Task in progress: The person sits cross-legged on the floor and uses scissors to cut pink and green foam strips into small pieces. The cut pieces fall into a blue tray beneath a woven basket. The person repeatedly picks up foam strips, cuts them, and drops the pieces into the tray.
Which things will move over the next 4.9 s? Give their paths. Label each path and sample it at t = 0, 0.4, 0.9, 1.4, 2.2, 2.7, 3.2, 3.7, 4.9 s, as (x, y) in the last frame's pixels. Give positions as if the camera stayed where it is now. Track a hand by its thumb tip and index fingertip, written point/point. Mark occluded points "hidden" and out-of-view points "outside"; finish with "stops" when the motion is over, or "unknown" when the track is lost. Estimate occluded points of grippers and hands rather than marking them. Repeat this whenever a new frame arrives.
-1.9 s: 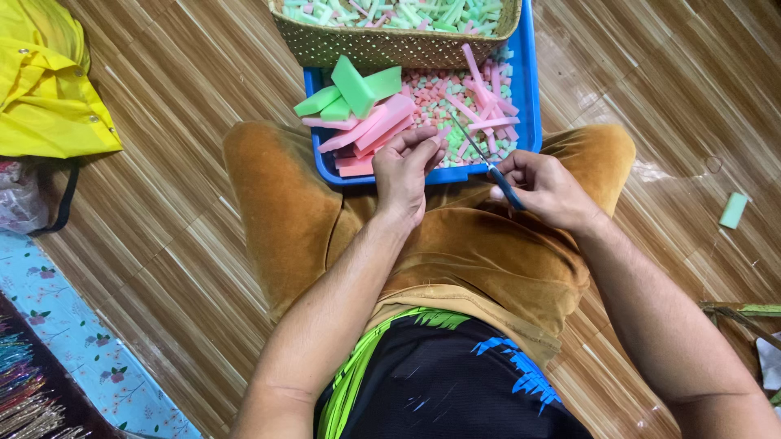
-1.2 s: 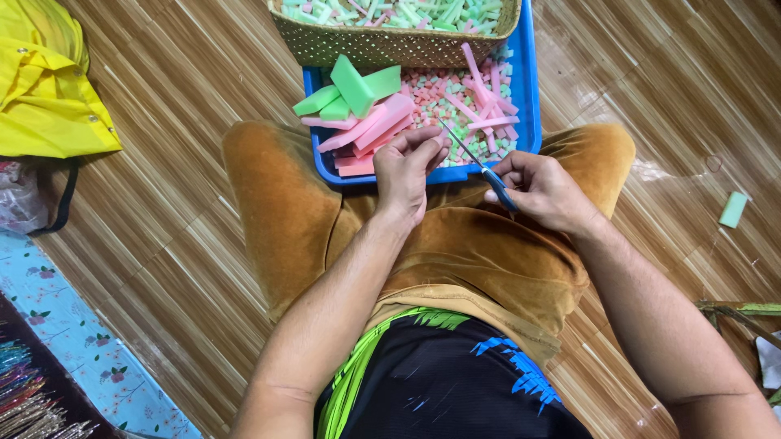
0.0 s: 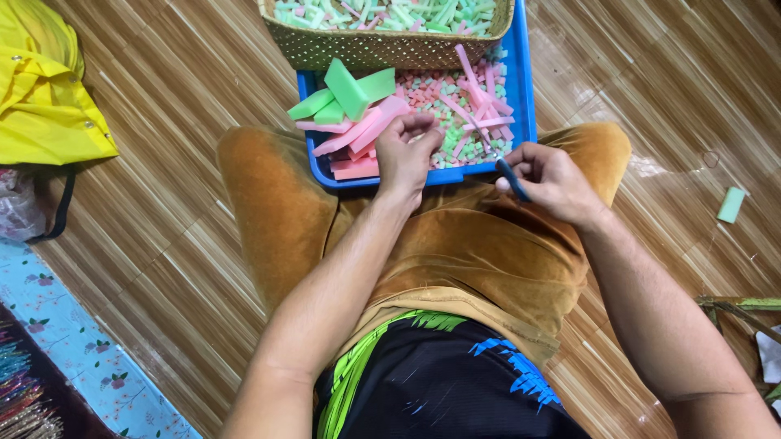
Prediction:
blue-handled scissors: (498, 160) (530, 145) (540, 143) (540, 142) (596, 129) (589, 129) (562, 134) (506, 161) (490, 169)
pink foam strip: (488, 123) (488, 123) (488, 123) (488, 123) hidden hidden (496, 105) (453, 117) (437, 137)
left hand: (441, 130)/(432, 116) (476, 105)/(476, 92) (487, 117)/(486, 106) (451, 128)/(461, 126) (545, 73)/(557, 24) (511, 127)/(499, 108) (493, 108)/(484, 105) (447, 124)/(444, 117) (433, 142)/(429, 135)
right hand: (501, 184)/(504, 171) (531, 171)/(533, 161) (540, 166)/(539, 159) (542, 165)/(541, 158) (590, 151)/(579, 142) (584, 151)/(573, 143) (556, 159)/(560, 148) (508, 190)/(509, 173) (497, 199)/(498, 182)

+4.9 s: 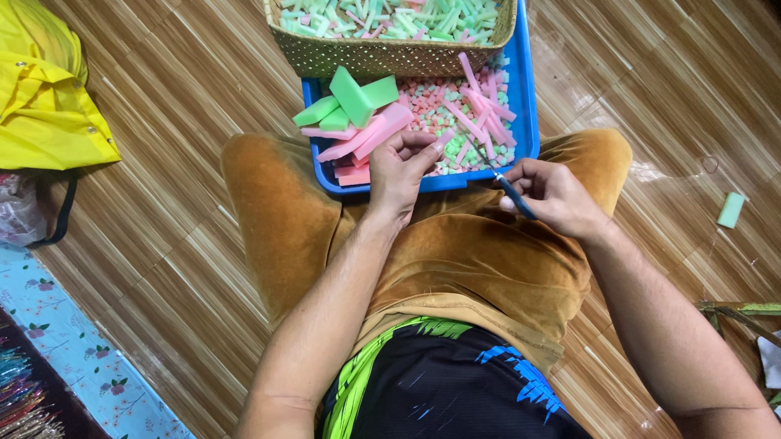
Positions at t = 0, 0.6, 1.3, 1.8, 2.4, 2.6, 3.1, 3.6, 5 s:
right hand: (502, 204)/(503, 187) (496, 203)/(497, 189) (491, 206)/(493, 192) (498, 196)/(499, 183) (490, 203)/(491, 190) (495, 199)/(496, 186) (488, 203)/(490, 191) (493, 199)/(494, 186) (487, 202)/(491, 190)

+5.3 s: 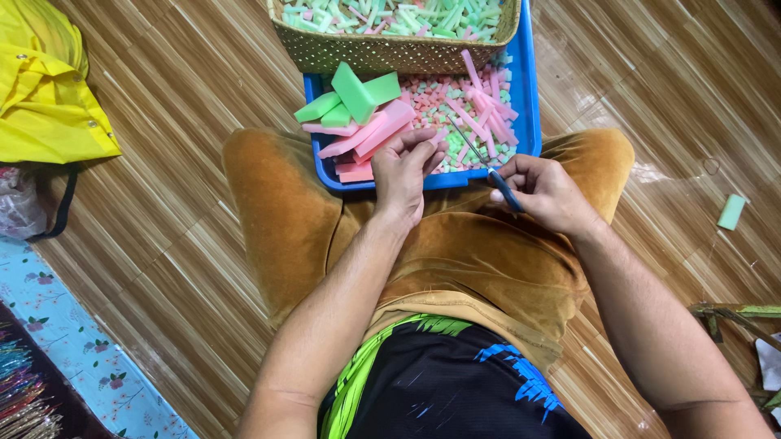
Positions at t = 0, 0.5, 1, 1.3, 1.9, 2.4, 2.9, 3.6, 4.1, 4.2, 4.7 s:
blue-handled scissors: (491, 171) (481, 175) (504, 168) (528, 159) (545, 154) (539, 155) (502, 173) (498, 174) stops
pink foam strip: (465, 116) (465, 116) (465, 116) (465, 116) (479, 111) (490, 108) (460, 135) (452, 144) stops
left hand: (431, 142)/(434, 132) (441, 140)/(437, 135) (453, 136)/(449, 132) (470, 121)/(478, 111) (472, 130)/(478, 126) (481, 116)/(479, 107) (457, 139)/(460, 135) (453, 145)/(456, 139) (446, 146)/(443, 142) stops
right hand: (492, 195)/(494, 184) (487, 203)/(490, 193) (508, 190)/(508, 181) (532, 182)/(530, 174) (547, 173)/(541, 172) (541, 177)/(536, 169) (509, 198)/(506, 185) (505, 199)/(505, 187) (501, 203)/(502, 194) stops

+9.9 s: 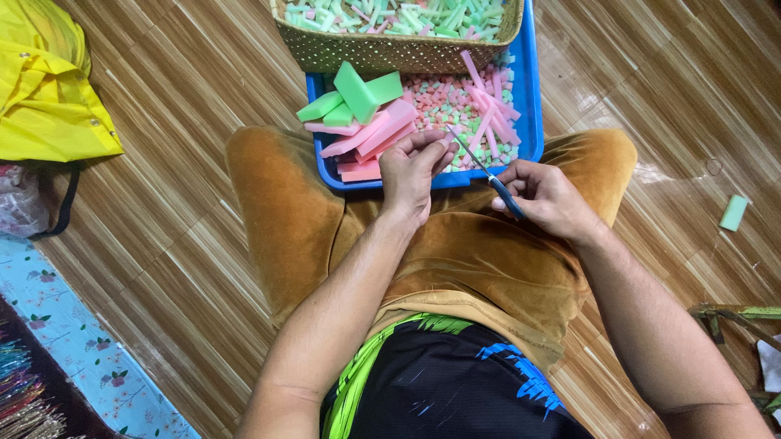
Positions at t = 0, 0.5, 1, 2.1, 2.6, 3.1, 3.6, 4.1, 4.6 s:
blue-handled scissors: (491, 177) (491, 177) (492, 177) (538, 163) (537, 163) (534, 160) (509, 156) (498, 164) (495, 163)
long pink foam strip: (472, 72) (472, 72) (472, 72) (475, 73) (479, 67) (477, 42) (454, 86) (447, 121) (448, 120)
left hand: (443, 142)/(442, 136) (445, 141)/(440, 137) (445, 140)/(439, 136) (486, 95)/(481, 77) (486, 81)/(482, 70) (476, 67)/(476, 57) (448, 101)/(448, 92) (447, 129)/(444, 121) (446, 127)/(444, 119)
right hand: (493, 204)/(496, 191) (496, 204)/(499, 192) (497, 203)/(498, 191) (541, 189)/(532, 172) (539, 187)/(530, 173) (533, 184)/(530, 171) (512, 184)/(514, 170) (504, 191)/(501, 175) (500, 193)/(498, 177)

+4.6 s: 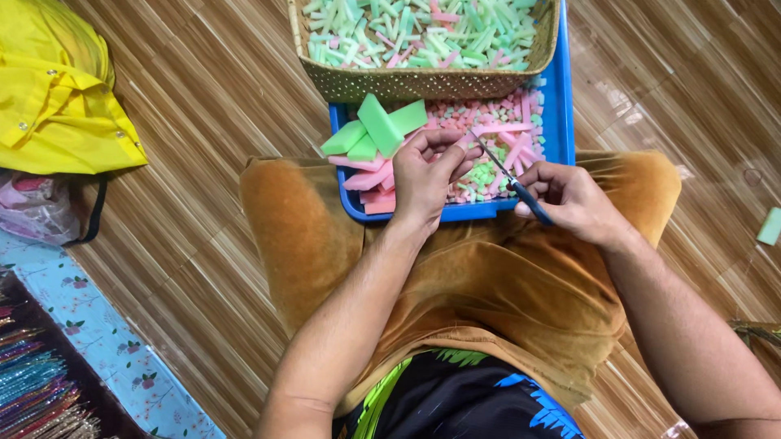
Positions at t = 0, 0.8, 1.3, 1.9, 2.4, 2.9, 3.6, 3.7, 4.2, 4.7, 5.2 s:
blue-handled scissors: (512, 179) (514, 184) (512, 194) (510, 196) (503, 197) (508, 194) (502, 196) (507, 195) (499, 196) (507, 192) (498, 195)
long pink foam strip: (465, 140) (468, 142) (465, 148) (460, 159) (462, 156) (454, 155) (459, 157) (453, 157) (461, 155) (452, 154) (459, 153)
left hand: (462, 145)/(460, 137) (462, 143)/(459, 139) (459, 151)/(457, 148) (453, 159)/(453, 152) stops
right hand: (518, 210)/(515, 192) (521, 212)/(519, 196) (517, 223)/(515, 207) (515, 221)/(517, 210) (509, 226)/(511, 213) (512, 221)/(514, 210) (509, 224)/(510, 211) (510, 221)/(512, 209) (504, 225)/(506, 212) (510, 219)/(511, 206) (503, 222)/(505, 210)

